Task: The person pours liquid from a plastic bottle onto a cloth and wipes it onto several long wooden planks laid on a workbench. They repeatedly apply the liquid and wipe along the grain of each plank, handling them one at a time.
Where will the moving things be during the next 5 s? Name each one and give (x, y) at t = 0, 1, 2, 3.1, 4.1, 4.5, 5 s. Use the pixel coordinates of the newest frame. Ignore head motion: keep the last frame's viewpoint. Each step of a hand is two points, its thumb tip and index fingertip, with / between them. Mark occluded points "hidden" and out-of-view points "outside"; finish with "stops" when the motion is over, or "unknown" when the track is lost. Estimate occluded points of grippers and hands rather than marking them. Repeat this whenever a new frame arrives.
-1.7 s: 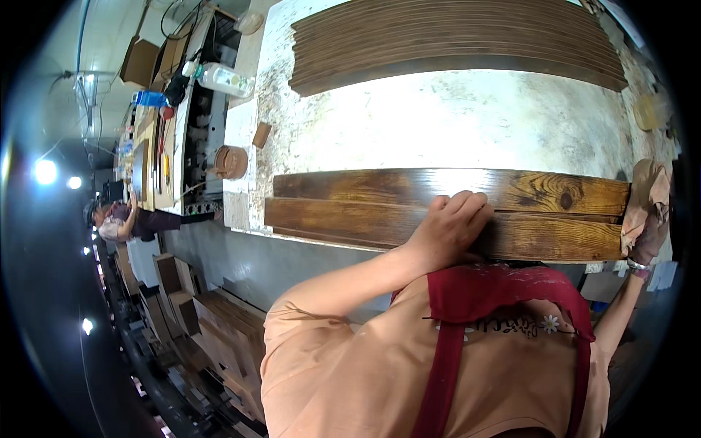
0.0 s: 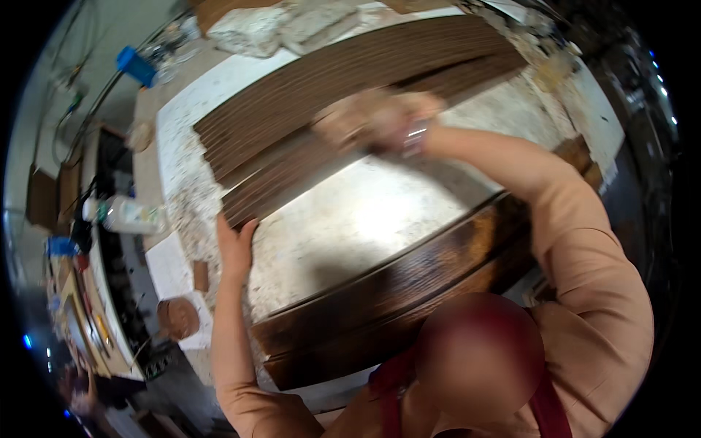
stained beige cloth: (356, 118) (294, 160) (224, 217) (295, 172) (369, 123) (392, 95) (382, 122)
bundle of dark wooden planks: (367, 140) (368, 138) (354, 139) (376, 122) (366, 123) (374, 123) (374, 123)
left hand: (253, 217)/(236, 203) (260, 210)/(238, 187) (270, 204)/(255, 185) (276, 206)/(243, 181) (264, 213)/(235, 191) (223, 215)/(202, 192) (140, 192)/(121, 202)
right hand: (356, 133)/(350, 125) (301, 168)/(302, 167) (233, 223)/(231, 214) (295, 164)/(300, 159) (382, 107)/(378, 100) (411, 61)/(402, 56) (396, 100)/(392, 94)

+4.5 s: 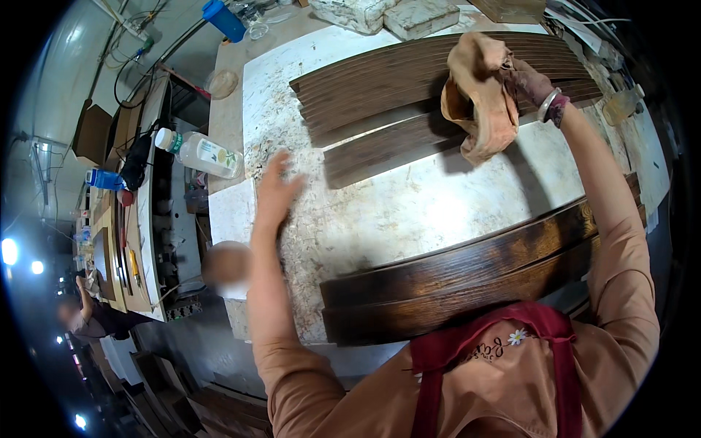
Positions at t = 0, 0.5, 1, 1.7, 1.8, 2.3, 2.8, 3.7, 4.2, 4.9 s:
stained beige cloth: (480, 96) (468, 119) (459, 120) (471, 132) (472, 130) (470, 129) (470, 137) (481, 113) (516, 100) (322, 143)
clear plastic bottle with white cap: (204, 154) (202, 158) (296, 135) (392, 117) (399, 123) (403, 107) (418, 106) (209, 129) (197, 167) (199, 169)
left hand: (305, 179)/(285, 154) (213, 147)/(188, 153) (297, 161)/(262, 132) (369, 130)/(388, 88) (373, 137)/(395, 95) (373, 119)/(400, 78) (394, 119)/(417, 76) (226, 130)/(190, 129) (207, 164)/(181, 173) (359, 178)/(332, 155)
right hand: (500, 70)/(491, 63) (484, 102)/(479, 96) (474, 97)/(463, 94) (490, 100)/(471, 96) (494, 95)/(471, 92) (499, 94)/(472, 92) (501, 96)/(468, 97) (522, 85)/(493, 77) (552, 75)/(535, 63) (336, 154)/(340, 153)

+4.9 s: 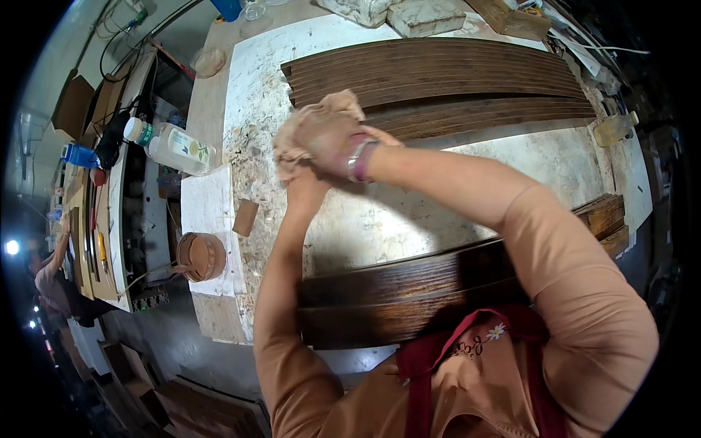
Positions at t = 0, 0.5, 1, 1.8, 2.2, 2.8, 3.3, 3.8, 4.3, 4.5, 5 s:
stained beige cloth: (309, 131) (317, 123) (336, 124) (362, 127) (414, 129) (412, 142) (372, 165) (371, 157) (416, 167) (361, 166) (359, 164)
single dark wooden plank: hidden hidden hidden hidden (462, 136) (468, 152) (466, 158) (465, 167) (476, 168) (469, 166) (468, 166)
left hand: (344, 173)/(316, 146) (341, 176)/(312, 145) (340, 178)/(311, 149) (341, 170)/(313, 143) (336, 199)/(320, 176) (350, 204)/(342, 185) (346, 199)/(343, 188) (347, 205)/(346, 195) (354, 204)/(349, 190) (354, 199)/(349, 191) (345, 204)/(335, 195)
right hand: (323, 144)/(327, 144) (327, 128)/(326, 127) (339, 133)/(342, 127) (352, 135)/(350, 112) (414, 126)/(416, 115) (410, 151)/(409, 126) (384, 188)/(376, 175) (356, 199)/(352, 193) (421, 165)/(406, 152) (345, 191)/(333, 185) (341, 191)/(336, 172)

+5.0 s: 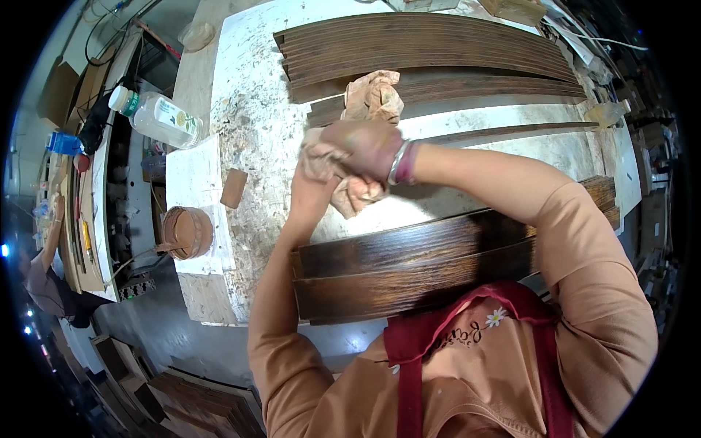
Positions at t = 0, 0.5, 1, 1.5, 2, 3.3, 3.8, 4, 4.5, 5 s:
stained beige cloth: (356, 129) (358, 133) (384, 134) (352, 129) (371, 134) (446, 88) (462, 61) (430, 77) (417, 84) (468, 85)
bundle of dark wooden planks: (449, 93) (449, 93) (449, 93) (449, 93) (449, 93) (451, 87) (458, 85) (451, 87) (456, 97) (476, 90)
single dark wooden plank: (466, 137) (462, 136) (467, 135) (462, 131) (460, 131) (460, 114) (470, 109) (466, 110) hidden hidden
left hand: (340, 171)/(329, 162) (337, 169)/(331, 155) (338, 169)/(335, 164) (334, 161)/(335, 156) (336, 171)/(330, 164) (327, 146)/(295, 112) (369, 139)/(362, 79) (379, 134)/(371, 82) (369, 132)/(351, 89) (369, 130)/(357, 84)
right hand: (337, 156)/(332, 137) (344, 152)/(333, 146) (384, 154)/(382, 154) (353, 172)/(349, 167) (376, 161)/(377, 162) (442, 88)/(435, 80) (446, 76)/(439, 68) (424, 77)/(412, 59) (411, 113)/(403, 113) (444, 109)/(436, 103)

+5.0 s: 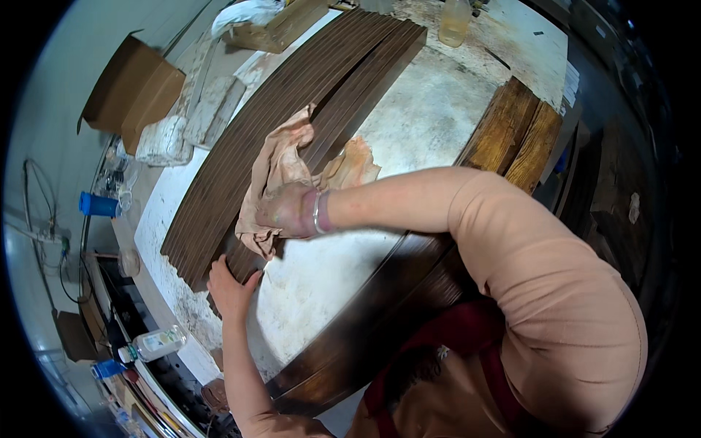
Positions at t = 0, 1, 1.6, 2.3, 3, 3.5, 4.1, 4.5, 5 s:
stained beige cloth: (285, 175) (330, 127) (224, 297) (263, 255) (266, 247) (275, 251) (282, 246) (277, 255) (267, 273)
clear plastic bottle with white cap: (156, 344) (156, 344) (156, 344) (156, 344) (165, 322) (202, 297) (194, 301) (181, 296) (185, 309)
bundle of dark wooden planks: (320, 137) (292, 199) (305, 185) stops
left hand: (256, 275)/(222, 255) (278, 254)/(244, 232) (142, 301)/(159, 271) (140, 364)/(136, 366) (181, 325)/(150, 320) (212, 297)/(202, 267) (198, 299)/(201, 266) (183, 292)/(182, 263) (188, 307)/(182, 280)
right hand: (281, 221)/(274, 220) (361, 79)/(332, 86) (254, 220)/(249, 197) (255, 227)/(244, 235) (257, 218)/(252, 220) (270, 223)/(264, 222) (281, 213)/(268, 218) (274, 223)/(262, 228) (249, 243)/(239, 250)

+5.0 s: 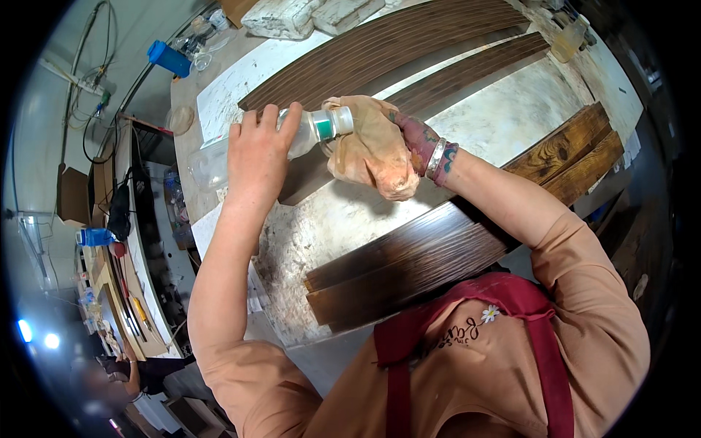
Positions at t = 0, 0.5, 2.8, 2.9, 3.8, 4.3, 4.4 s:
stained beige cloth: (372, 148) (343, 150) (320, 135) (308, 149) (366, 102) (359, 108) (315, 149)
clear plastic bottle with white cap: (272, 142) (217, 166) (170, 208) stops
left hand: (273, 144)/(292, 108) (230, 177)/(198, 153) (314, 191)/(279, 176) (311, 193)/(281, 177) (334, 178)/(307, 140) (337, 177)/(308, 148) (336, 181)/(308, 154)
right hand: (373, 109)/(352, 117) (344, 108)/(319, 124) (346, 129)/(342, 114) (326, 147)/(328, 136) (361, 114)/(358, 114) (367, 116)/(367, 113) (325, 155)/(324, 144)

